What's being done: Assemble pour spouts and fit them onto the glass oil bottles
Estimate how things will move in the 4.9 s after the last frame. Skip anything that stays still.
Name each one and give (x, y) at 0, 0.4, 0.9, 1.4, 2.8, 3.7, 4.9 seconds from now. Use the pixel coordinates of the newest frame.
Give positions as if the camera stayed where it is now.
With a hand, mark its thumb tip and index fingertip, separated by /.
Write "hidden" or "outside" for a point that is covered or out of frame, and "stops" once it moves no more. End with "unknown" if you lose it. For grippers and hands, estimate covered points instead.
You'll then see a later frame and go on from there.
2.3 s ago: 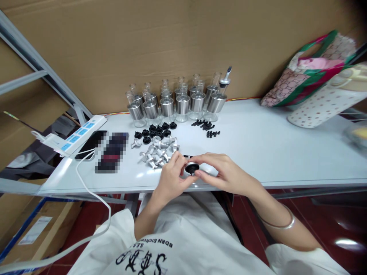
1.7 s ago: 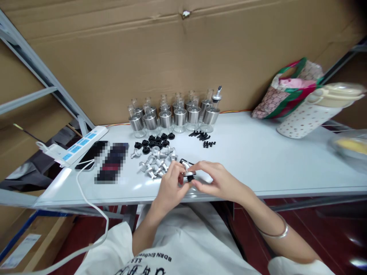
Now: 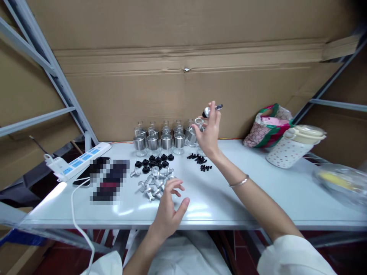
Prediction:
assembled silver and black pour spout: (201, 125) (211, 140) (197, 162) (193, 167) (189, 169) (196, 126) (194, 125)
glass oil bottle with steel sleeve: (190, 157) (186, 185) (190, 197) (190, 200) (189, 200) (191, 140) (192, 142)
left hand: (184, 198)/(181, 184) (193, 204)/(184, 189) (195, 212)/(192, 184) (197, 212)/(191, 184) (201, 215)/(185, 182) (194, 206)/(184, 177) (202, 221)/(204, 206)

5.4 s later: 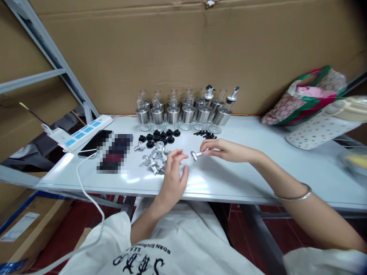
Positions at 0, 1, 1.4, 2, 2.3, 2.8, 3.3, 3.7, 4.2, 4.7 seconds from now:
silver spout nozzle: (196, 155) (194, 163) (194, 162) (194, 160) (193, 159) (194, 159) stops
small black spout cap: hidden (221, 144) (220, 145) (200, 152) (199, 150) (200, 152) stops
left hand: (185, 167)/(189, 159) (194, 173)/(199, 166) (193, 173)/(198, 166) (193, 171)/(198, 164) (193, 170)/(195, 159) stops
right hand: (202, 153)/(202, 158) (220, 141)/(222, 142) (222, 146)/(222, 145) (202, 155)/(200, 151) (201, 155)/(202, 149) (200, 159)/(201, 152) (199, 156)/(203, 155) (201, 149)/(196, 153) (203, 154)/(192, 153) (204, 155)/(194, 155)

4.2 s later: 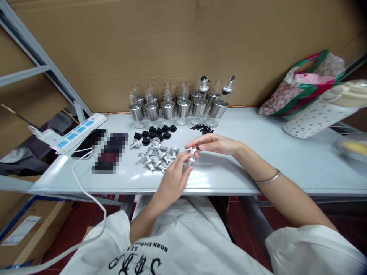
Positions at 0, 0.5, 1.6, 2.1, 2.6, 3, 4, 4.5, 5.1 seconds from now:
silver spout nozzle: (192, 155) (192, 155) (193, 156) (193, 155) (199, 130) (188, 129) hidden hidden hidden
black ribbed spout stopper: (167, 135) (167, 135) (167, 135) (167, 135) (167, 135) (167, 135) (167, 134) (180, 131) (185, 135)
left hand: (190, 166)/(194, 155) (190, 167)/(194, 156) (191, 168)/(196, 156) (192, 168)/(192, 153) (112, 123)/(106, 118) (99, 140)/(84, 137) (105, 143)/(87, 144) unknown
right hand: (199, 149)/(188, 148) (199, 150)/(190, 150) (199, 151)/(191, 152) (198, 154)/(190, 151) (197, 119)/(198, 124) (178, 132)/(180, 134) (168, 135)/(168, 132) (181, 132)/(183, 130) (186, 133)/(189, 132)

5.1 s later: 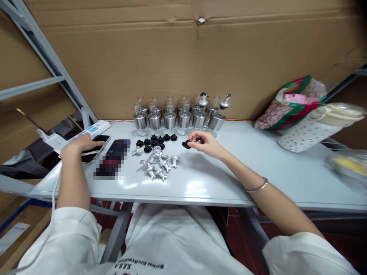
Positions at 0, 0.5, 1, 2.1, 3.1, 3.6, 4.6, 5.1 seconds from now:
silver spout nozzle: hidden hidden hidden hidden (194, 140) (188, 146) (190, 147) (190, 150)
black ribbed spout stopper: (186, 144) (186, 149) (189, 165) (190, 167) (179, 147) (181, 148) (183, 147) (184, 151)
left hand: (107, 142)/(91, 141) (172, 146)/(176, 138) (183, 160)/(190, 160) (182, 163)/(183, 166) (174, 147)/(172, 150) (176, 148)/(172, 150) (180, 152)/(173, 151) (179, 155)/(174, 156)
right hand: (187, 143)/(190, 141) (187, 148)/(187, 147) (188, 166)/(190, 164) (186, 165)/(186, 165) (194, 139)/(191, 136) (189, 148)/(187, 143) (190, 149)/(188, 143) (190, 151)/(187, 147)

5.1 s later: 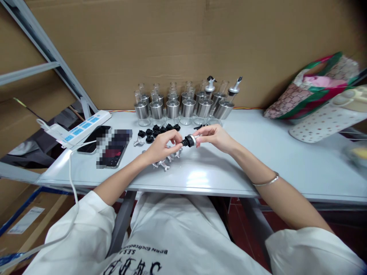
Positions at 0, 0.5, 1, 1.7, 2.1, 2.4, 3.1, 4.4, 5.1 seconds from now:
silver spout nozzle: (194, 140) (194, 140) (192, 139) (190, 136) (188, 137) (187, 140) (183, 141) hidden hidden
black ribbed spout stopper: (188, 141) (188, 141) (185, 140) (186, 138) (184, 138) (183, 143) (182, 144) (185, 146) (185, 148)
left hand: (182, 145)/(177, 146) (183, 144)/(178, 144) (182, 144)/(176, 144) (183, 141)/(182, 134) (183, 141)/(184, 133) (183, 146)/(186, 136) (179, 148)/(186, 140) (181, 150)/(188, 144) (181, 153)/(187, 148)
right hand: (195, 142)/(191, 137) (195, 144)/(192, 138) (192, 144)/(189, 138) (190, 138)/(185, 136) (189, 139)/(181, 136) (186, 145)/(182, 141) (183, 150)/(181, 144) (187, 151)/(187, 146) (188, 153)/(190, 149)

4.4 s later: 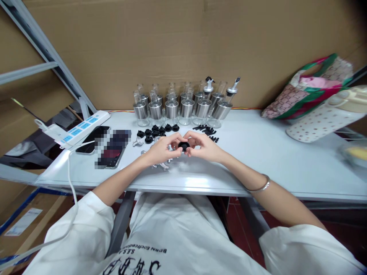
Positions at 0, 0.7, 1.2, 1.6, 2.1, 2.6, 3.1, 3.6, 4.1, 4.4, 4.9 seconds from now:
left hand: (180, 150)/(187, 144) (180, 153)/(186, 148) (183, 145)/(186, 140) (181, 146)/(185, 140) (181, 152)/(186, 142) (180, 155)/(185, 150) (181, 151)/(188, 144) (180, 150)/(187, 143) (183, 147)/(185, 135) (183, 147)/(187, 139) (178, 148)/(188, 144)
right hand: (186, 151)/(185, 146) (187, 153)/(188, 149) (184, 144)/(181, 140) (184, 148)/(181, 142) (188, 152)/(184, 144) (188, 155)/(188, 148) (185, 151)/(188, 143) (186, 150)/(188, 142) (183, 147)/(191, 142) (185, 144)/(189, 142) (188, 137)/(186, 131)

